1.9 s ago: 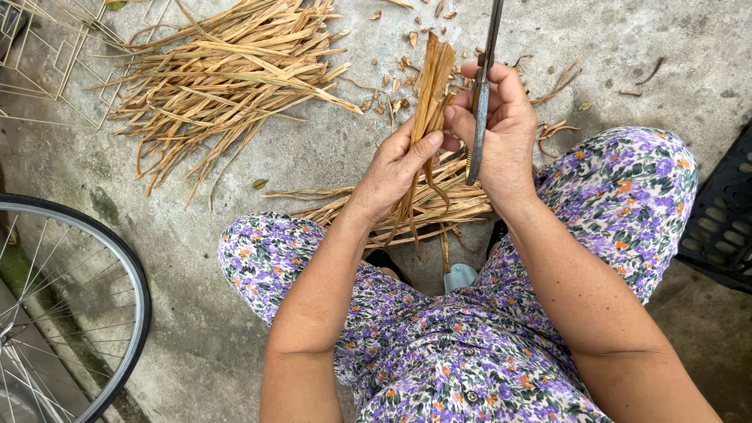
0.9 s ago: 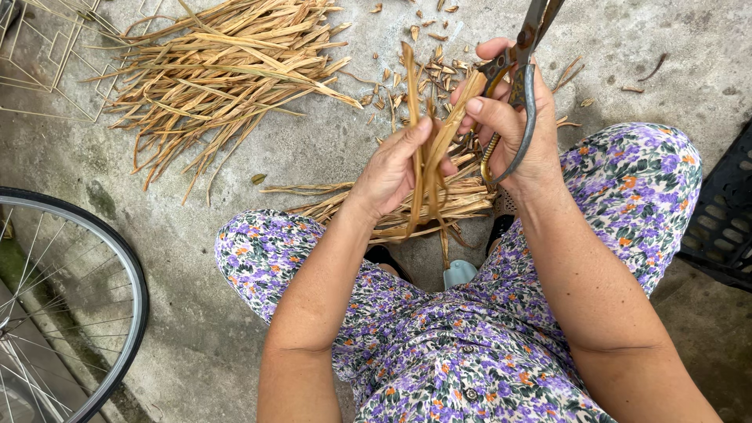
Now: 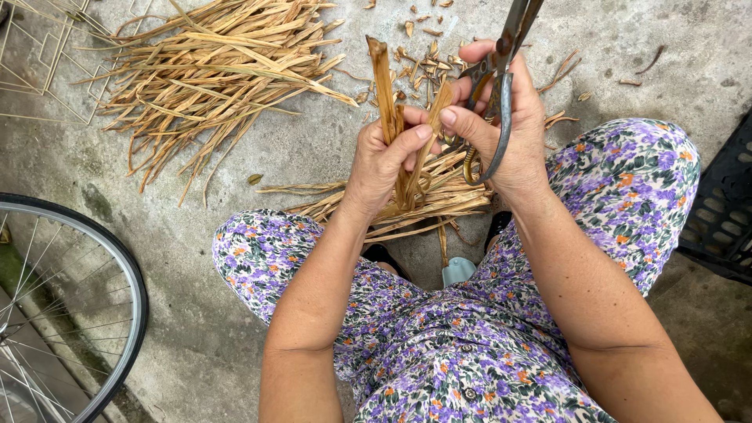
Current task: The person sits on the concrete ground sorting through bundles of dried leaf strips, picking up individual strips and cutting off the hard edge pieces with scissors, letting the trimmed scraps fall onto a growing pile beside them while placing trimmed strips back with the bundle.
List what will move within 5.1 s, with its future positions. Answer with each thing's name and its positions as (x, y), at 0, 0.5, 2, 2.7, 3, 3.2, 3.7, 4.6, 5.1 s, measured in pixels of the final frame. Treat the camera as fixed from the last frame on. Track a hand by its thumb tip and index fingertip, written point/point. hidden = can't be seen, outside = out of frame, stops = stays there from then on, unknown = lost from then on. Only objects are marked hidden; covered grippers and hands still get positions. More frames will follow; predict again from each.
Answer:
metal scissors: (501, 61) (482, 69) (458, 81) (463, 70) (475, 65) (484, 59) (488, 63) (467, 70) (468, 76)
bunch of dried leaf strips: (404, 143) (404, 140) (384, 129) (415, 125) (431, 121) (426, 129) (407, 153) stops
left hand: (425, 129)/(431, 124) (430, 125)/(430, 118) (398, 97)/(402, 93) (431, 129)/(433, 99) (441, 140)/(433, 104) (439, 136)/(442, 114) (386, 99)/(393, 107) (424, 129)/(419, 112) (415, 122)/(412, 109)
right hand: (440, 110)/(470, 53) (429, 116)/(459, 68) (420, 125)/(438, 85) (431, 110)/(452, 65) (436, 103)/(464, 59) (441, 105)/(461, 60) (442, 111)/(463, 63) (432, 118)/(448, 70) (428, 123)/(446, 73)

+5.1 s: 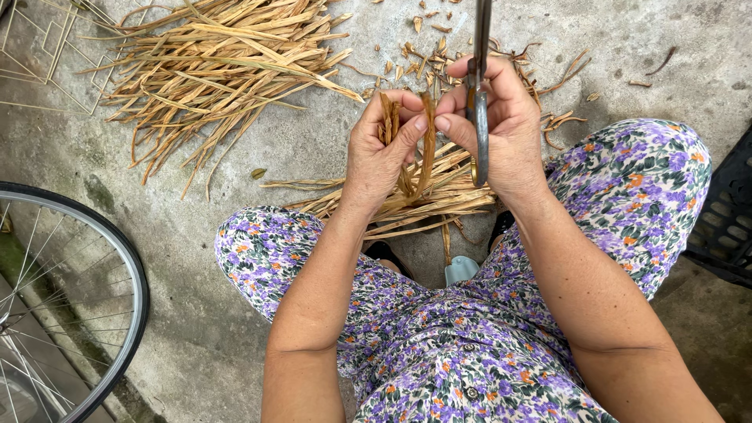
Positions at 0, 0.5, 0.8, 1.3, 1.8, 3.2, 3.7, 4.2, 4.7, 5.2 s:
metal scissors: (477, 73) (473, 76) (479, 65) (428, 101) (420, 108) (416, 106) (416, 107) (419, 108) (421, 109) (444, 94)
bunch of dried leaf strips: (410, 147) (404, 152) (406, 141) (379, 125) (376, 122) (376, 121) (376, 121) (376, 119) (378, 121) (380, 131)
left hand: (422, 118)/(420, 106) (405, 116)/(414, 102) (417, 117)/(419, 105) (380, 99)/(374, 99) (377, 98)/(370, 100) (389, 106)/(375, 82) (387, 103)/(375, 80) (383, 99)/(378, 89) (390, 102)/(386, 96) (388, 102)/(388, 87)
right hand: (435, 120)/(455, 69) (432, 121)/(451, 71) (437, 106)/(460, 62) (406, 146)/(434, 85) (404, 148)/(429, 92) (398, 157)/(429, 93) (401, 149)/(427, 99) (392, 162)/(427, 92) (398, 154)/(434, 102) (410, 136)/(426, 94)

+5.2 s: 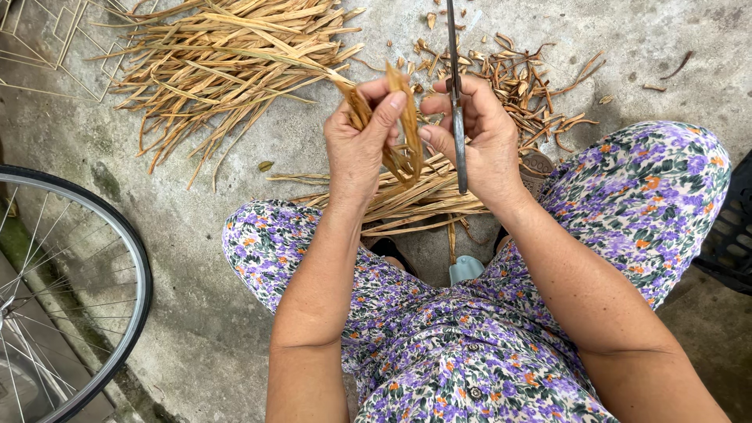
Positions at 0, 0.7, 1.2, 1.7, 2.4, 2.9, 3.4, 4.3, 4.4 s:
metal scissors: (456, 92) (482, 78) (499, 75) (457, 114) (492, 80) (544, 85) (581, 81) (564, 85) (568, 79)
bunch of dried leaf strips: (390, 127) (381, 134) (410, 148) (378, 132) (332, 128) (78, 91) hidden hidden hidden
left hand: (400, 98)/(399, 82) (395, 111)/(398, 96) (433, 131)/(437, 124) (394, 106)/(399, 98) (323, 93)/(334, 81) (131, 54)/(103, 38) (375, 114)/(368, 93) (430, 116)/(432, 114) (429, 104)/(433, 102)
right hand: (420, 133)/(438, 91) (443, 118)/(462, 76) (446, 115)/(474, 73) (439, 162)/(445, 112) (465, 117)/(470, 96) (509, 112)/(515, 98) (545, 95)/(545, 89) (533, 76)/(538, 77) (526, 75)/(542, 60)

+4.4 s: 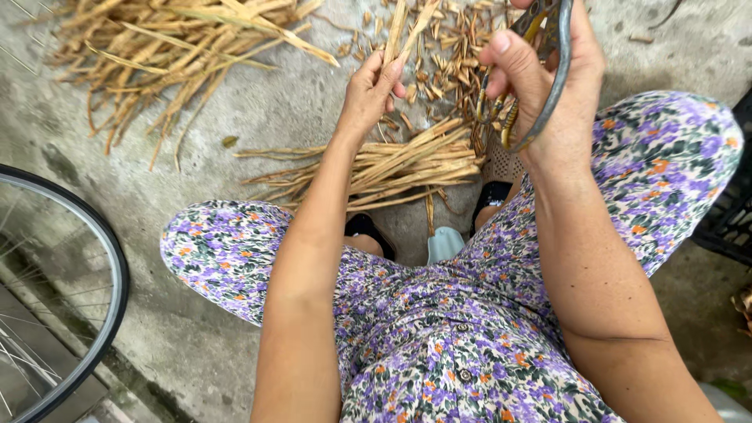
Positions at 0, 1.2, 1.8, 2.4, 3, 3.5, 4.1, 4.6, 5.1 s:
metal scissors: (543, 35) (420, 71) (403, 84) (433, 55) (477, 30) (488, 29) (464, 44) (424, 69) (397, 91)
pair of dried leaf strips: (395, 49) (367, 92) (362, 93) (377, 102) (421, 112) (425, 98) (399, 118) (370, 100) (353, 93)
left hand: (402, 65)/(407, 62) (375, 71)/(374, 63) (372, 71)/(368, 70) (385, 77)/(388, 62) (433, 110)/(435, 92) (420, 112)/(439, 102) (374, 82)/(396, 88) (374, 82)/(374, 71) (358, 73)/(357, 72)
right hand: (498, 32)/(516, 13) (391, 133)/(426, 54) (380, 139)/(409, 71) (399, 113)/(414, 70) (423, 80)/(459, 23) (433, 78)/(461, 24) (421, 93)/(441, 40) (395, 125)/(420, 56) (382, 147)/(404, 79)

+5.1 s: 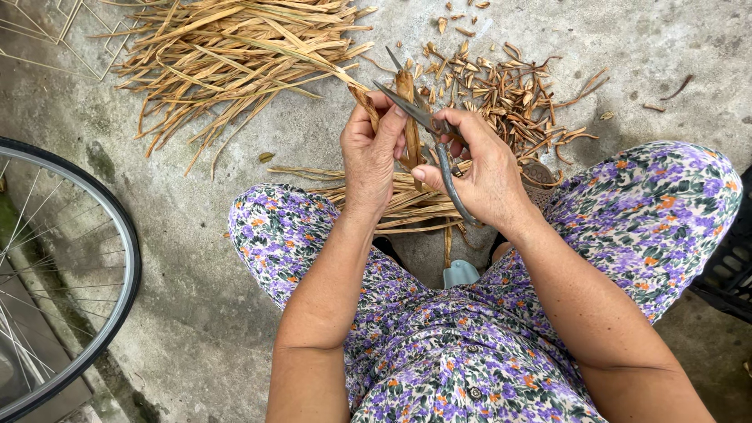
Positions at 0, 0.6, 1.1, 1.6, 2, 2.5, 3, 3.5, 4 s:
metal scissors: (434, 126) (453, 130) (509, 101) (521, 101) (566, 124) (557, 117) (565, 74) (549, 66) (500, 92)
pair of dried leaf strips: (394, 123) (410, 127) (179, 73) hidden hidden hidden hidden hidden hidden
bunch of dried leaf strips: hidden hidden hidden hidden hidden (439, 162) (413, 95) (440, 108) (385, 98)
left hand: (401, 107)/(399, 106) (417, 114)/(418, 103) (147, 68)/(133, 43) (224, 53)/(217, 43) (430, 161)/(426, 157) (431, 175)/(430, 169) (427, 94)/(428, 94) (452, 112)/(454, 104) (411, 98)/(420, 89)
right hand: (414, 174)/(441, 116) (428, 153)/(441, 131) (475, 122)/(481, 110) (492, 114)/(494, 107) (555, 99)/(540, 114) (547, 92)/(532, 111) (505, 86)/(537, 54) (486, 103)/(519, 55) (467, 128)/(485, 87)

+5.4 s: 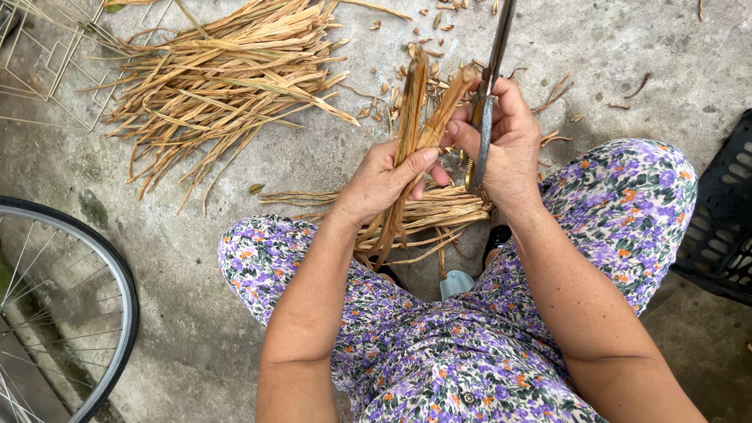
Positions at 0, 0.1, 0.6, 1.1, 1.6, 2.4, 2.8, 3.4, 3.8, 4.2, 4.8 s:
metal scissors: (486, 88) (497, 89) (519, 78) (504, 92) (433, 122) (457, 112) (488, 99) (519, 78) (504, 88) (440, 119) (435, 130)
bunch of dried leaf strips: (411, 153) (410, 154) (420, 159) (409, 147) (381, 138) (388, 140) (418, 155) (415, 156) (418, 154) (385, 144) (385, 143)
left hand: (429, 152)/(445, 144) (431, 153)/(446, 143) (427, 144)/(446, 146) (435, 148)/(424, 128) (398, 117)/(399, 110) (406, 122)/(410, 114) (440, 142)/(445, 127) (431, 145)/(435, 136) (443, 152)/(441, 144) (410, 127)/(402, 120) (412, 128)/(403, 119)
right hand: (450, 124)/(472, 85) (454, 121)/(479, 84) (467, 115)/(487, 75) (450, 125)/(482, 87) (407, 174)/(440, 108) (426, 147)/(442, 116) (442, 132)/(465, 98) (463, 119)/(485, 80) (456, 123)/(471, 85) (411, 163)/(443, 103) (412, 166)/(427, 131)

